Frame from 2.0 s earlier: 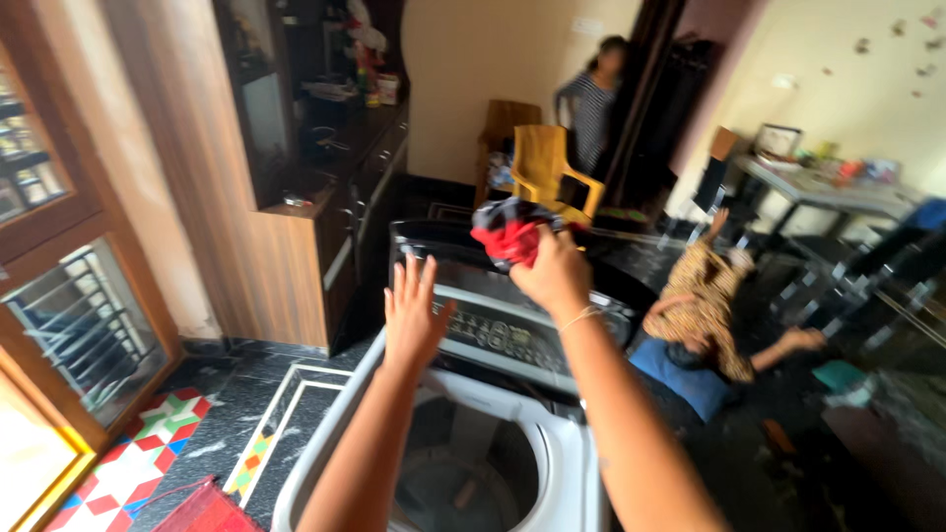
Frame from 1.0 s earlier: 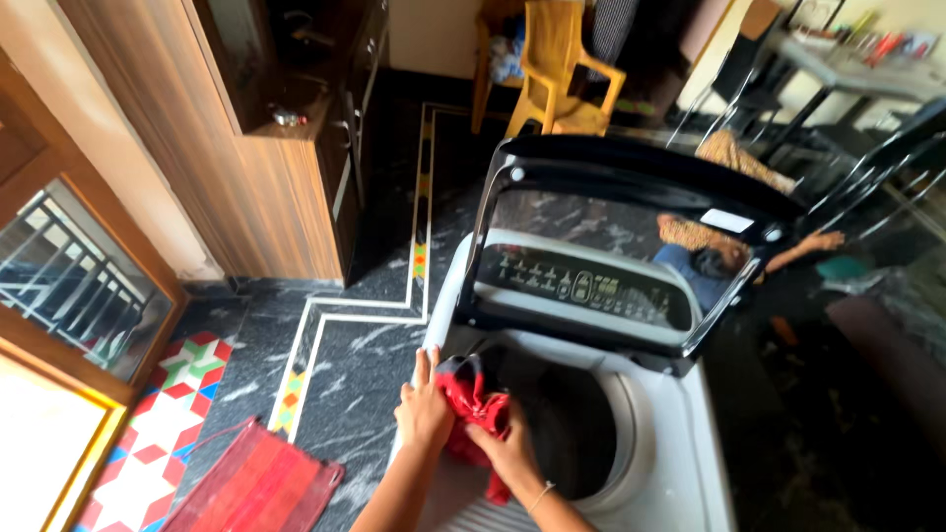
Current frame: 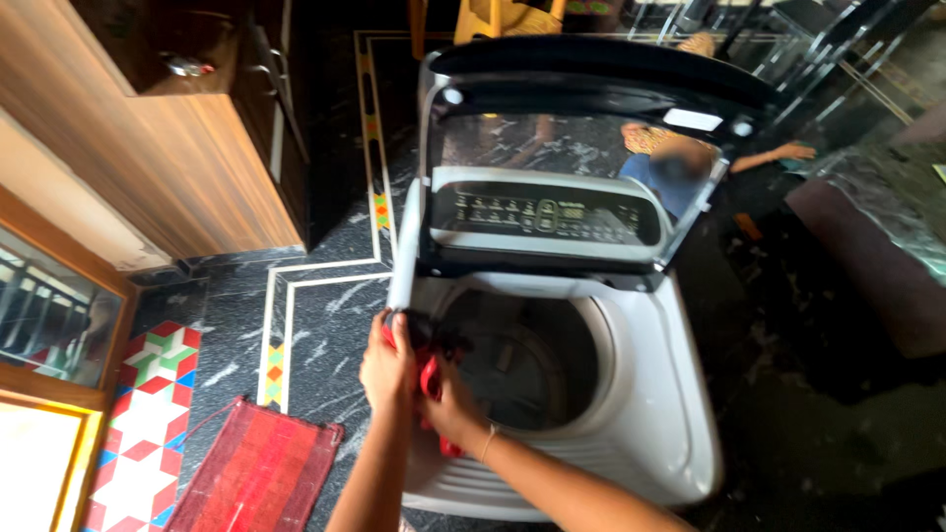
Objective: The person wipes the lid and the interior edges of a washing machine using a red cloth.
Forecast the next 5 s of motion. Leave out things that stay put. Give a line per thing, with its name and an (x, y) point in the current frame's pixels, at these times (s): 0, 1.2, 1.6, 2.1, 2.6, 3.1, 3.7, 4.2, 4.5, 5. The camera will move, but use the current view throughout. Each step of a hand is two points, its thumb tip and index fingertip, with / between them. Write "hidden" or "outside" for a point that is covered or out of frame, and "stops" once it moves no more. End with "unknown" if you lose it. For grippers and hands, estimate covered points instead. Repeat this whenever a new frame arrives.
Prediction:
red cloth: (429, 366) (615, 346) (582, 392) (431, 422) (387, 285) (370, 311) (381, 283) (397, 348) (398, 275) (420, 393)
left hand: (400, 318)/(387, 315) (534, 425)/(506, 418) (411, 406)/(380, 366) (388, 360)/(374, 377) (374, 359)/(367, 375) (364, 361)/(370, 370) (366, 360)/(370, 372) (373, 362)/(376, 375) (377, 364)/(359, 360) (407, 368)/(384, 352)
right hand: (415, 383)/(434, 344) (620, 387)/(616, 368) (573, 423)/(576, 394) (423, 471)/(426, 442) (366, 313)/(370, 289) (355, 345)/(348, 319) (381, 306)/(380, 275) (394, 374)/(401, 349) (395, 296)/(402, 270) (420, 412)/(415, 396)

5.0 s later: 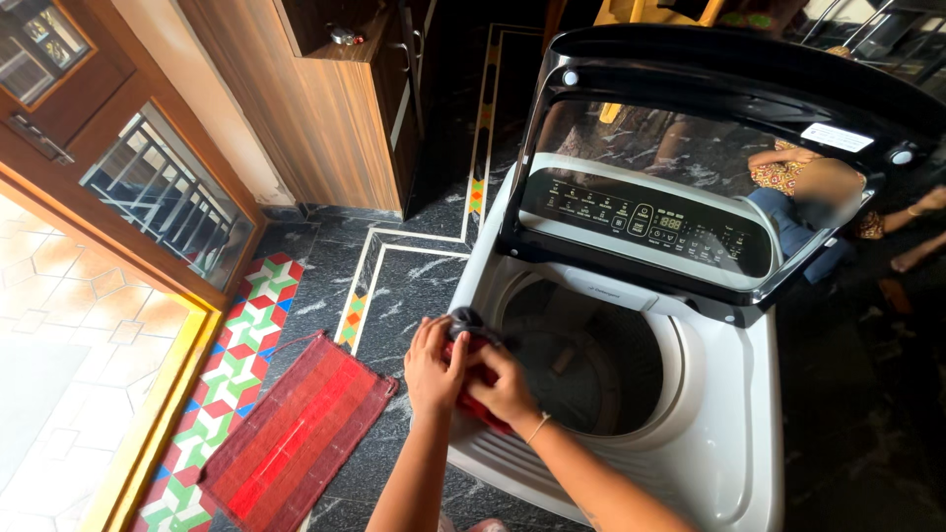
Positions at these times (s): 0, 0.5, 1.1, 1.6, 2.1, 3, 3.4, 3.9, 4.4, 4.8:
red cloth: (471, 362) (461, 331) (461, 301) (478, 302) (481, 325) (615, 423) (574, 412) (677, 418) (722, 398) (732, 395)
left hand: (465, 333)/(448, 314) (454, 335)/(433, 320) (442, 337)/(420, 310) (447, 332)/(428, 309) (455, 336)/(438, 310) (494, 392)/(484, 353) (543, 410)/(520, 395) (621, 449)/(585, 436) (714, 463)/(683, 430) (723, 461)/(699, 427)
right hand: (468, 379)/(466, 363) (471, 318)/(471, 298) (454, 308)/(483, 284) (473, 322)/(500, 301) (468, 342)/(512, 318) (613, 452)/(634, 435) (560, 430)/(590, 427) (678, 424)/(681, 419) (727, 397)/(729, 388) (735, 439)/(748, 390)

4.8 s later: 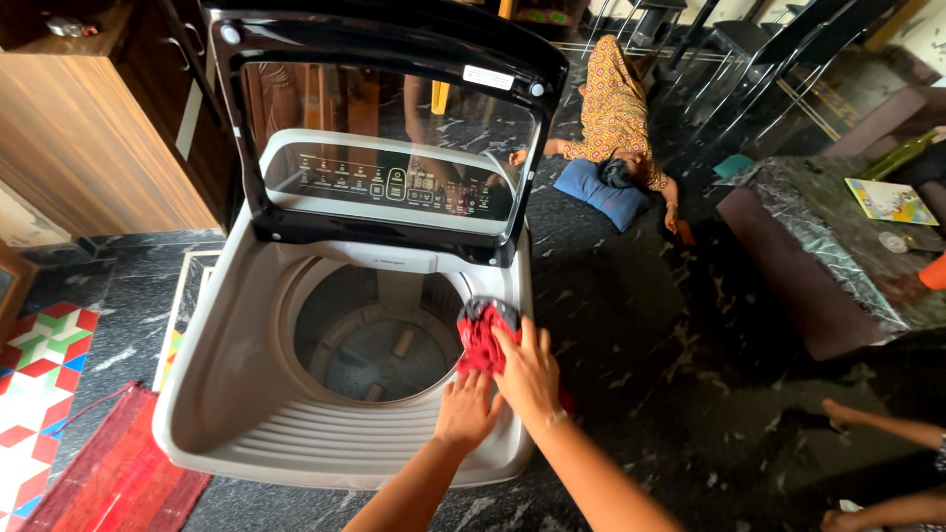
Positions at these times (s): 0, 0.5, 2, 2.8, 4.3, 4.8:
red cloth: (486, 334) (493, 269) (483, 348) (403, 390) (207, 309) (211, 244)
left hand: (504, 396)/(488, 373) (540, 396)/(506, 329) (489, 427)/(472, 379) (233, 372)/(218, 327) (203, 323)/(166, 295) (205, 325)/(173, 295)
right hand: (495, 373)/(495, 326) (499, 294)/(506, 259) (461, 359)/(468, 352) (406, 421)/(413, 381) (196, 363)/(190, 329) (201, 270)/(201, 244)

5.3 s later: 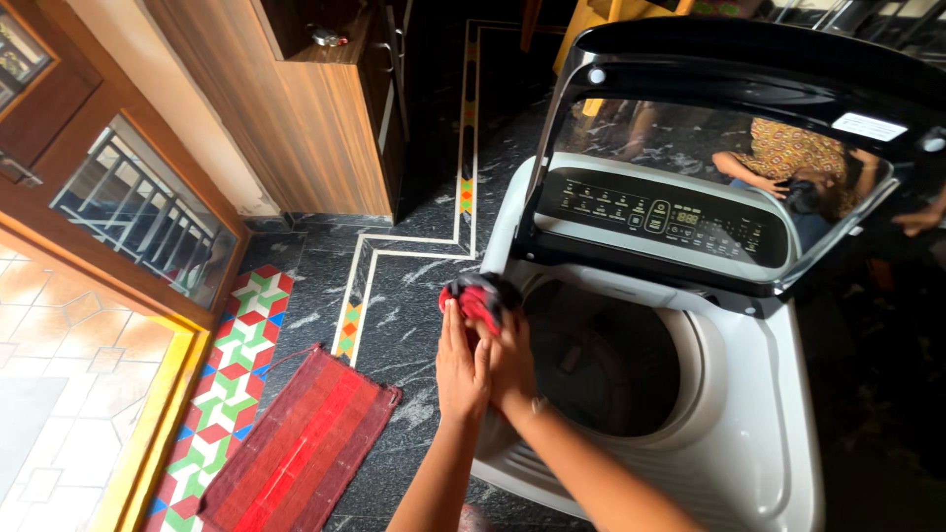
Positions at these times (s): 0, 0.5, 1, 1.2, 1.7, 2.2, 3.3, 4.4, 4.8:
red cloth: (479, 303) (540, 433) (510, 326) (504, 320) (501, 314) (505, 266) (528, 414) (673, 422) (715, 418)
left hand: (486, 337)/(449, 303) (509, 360)/(500, 338) (497, 355)/(489, 316) (500, 354)/(490, 320) (489, 345)/(476, 316) (497, 338)/(470, 310) (495, 346)/(488, 310) (622, 437)/(592, 421) (631, 439)/(601, 435)
right hand: (467, 345)/(467, 317) (539, 445)/(522, 420) (506, 319)/(516, 303) (503, 315)/(511, 299) (473, 328)/(514, 292) (491, 284)/(509, 250) (517, 450)/(523, 409) (662, 440)/(658, 416) (691, 429)/(685, 426)

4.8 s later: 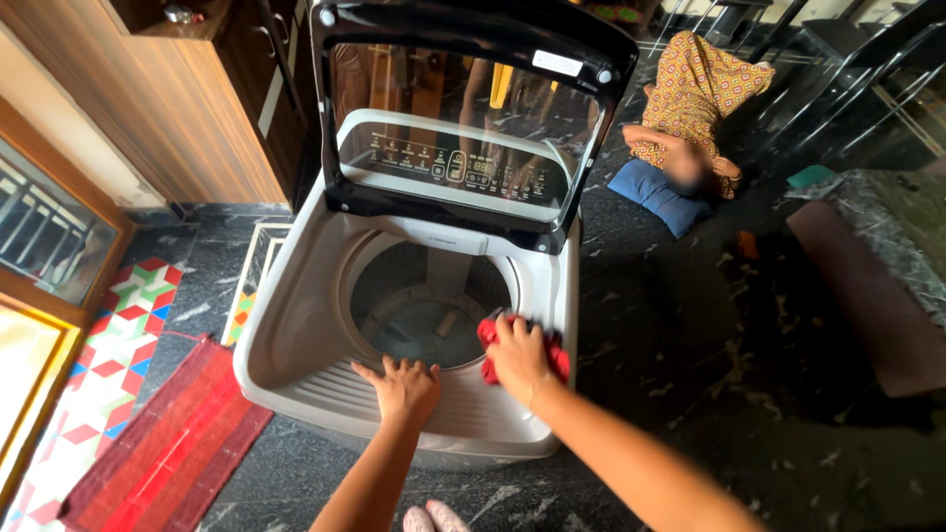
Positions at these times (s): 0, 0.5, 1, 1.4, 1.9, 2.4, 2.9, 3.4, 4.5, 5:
red cloth: (514, 346) (484, 353) (424, 368) (345, 369) (301, 349) (290, 234) (302, 204) (310, 268) (418, 343) (392, 353)
left hand: (434, 368)/(416, 370) (427, 368)/(419, 371) (348, 358)/(350, 338) (300, 317)/(297, 275) (286, 278)/(270, 258) (293, 280)/(274, 265) (290, 279)/(270, 258) (281, 279)/(257, 253) (310, 299)/(295, 278) (311, 301)/(299, 286)
right hand: (492, 356)/(491, 355) (478, 382)/(469, 352) (421, 408)/(411, 357) (342, 408)/(333, 370) (289, 379)/(282, 343) (291, 264)/(280, 228) (301, 236)/(296, 203) (306, 298)/(307, 267) (400, 372)/(412, 339) (382, 391)/(388, 351)

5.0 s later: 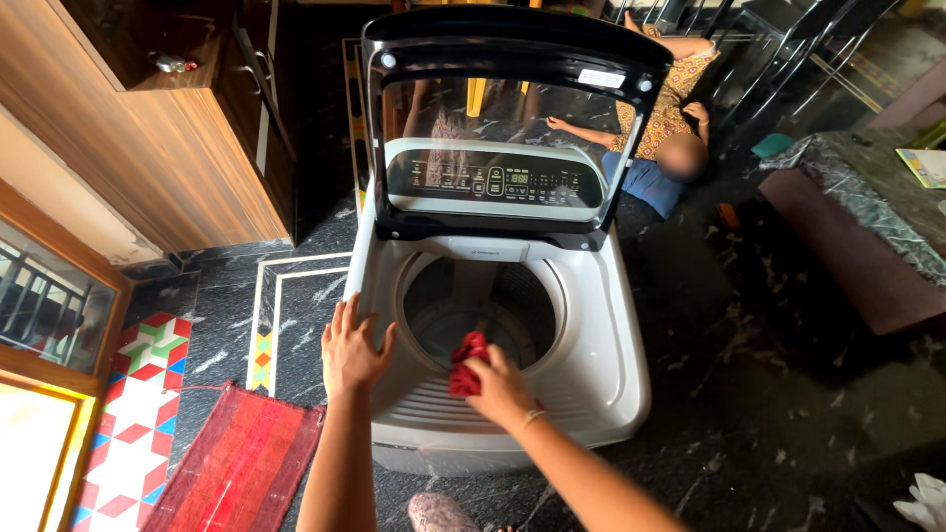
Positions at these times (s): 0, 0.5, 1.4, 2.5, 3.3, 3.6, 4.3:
red cloth: (470, 364) (551, 356) (600, 282) (607, 265) (563, 214) (387, 206) (597, 136)
left hand: (393, 326)/(375, 313) (441, 376)/(421, 351) (632, 425)/(598, 358) (615, 334)/(600, 302) (392, 259)/(385, 204) (386, 257)/(383, 220) (384, 222)/(358, 175)
right hand: (468, 401)/(466, 362) (543, 367)/(538, 356) (587, 288)/(581, 281) (598, 297)/(608, 253) (535, 228)/(575, 212) (387, 222)/(397, 209) (567, 157)/(603, 133)

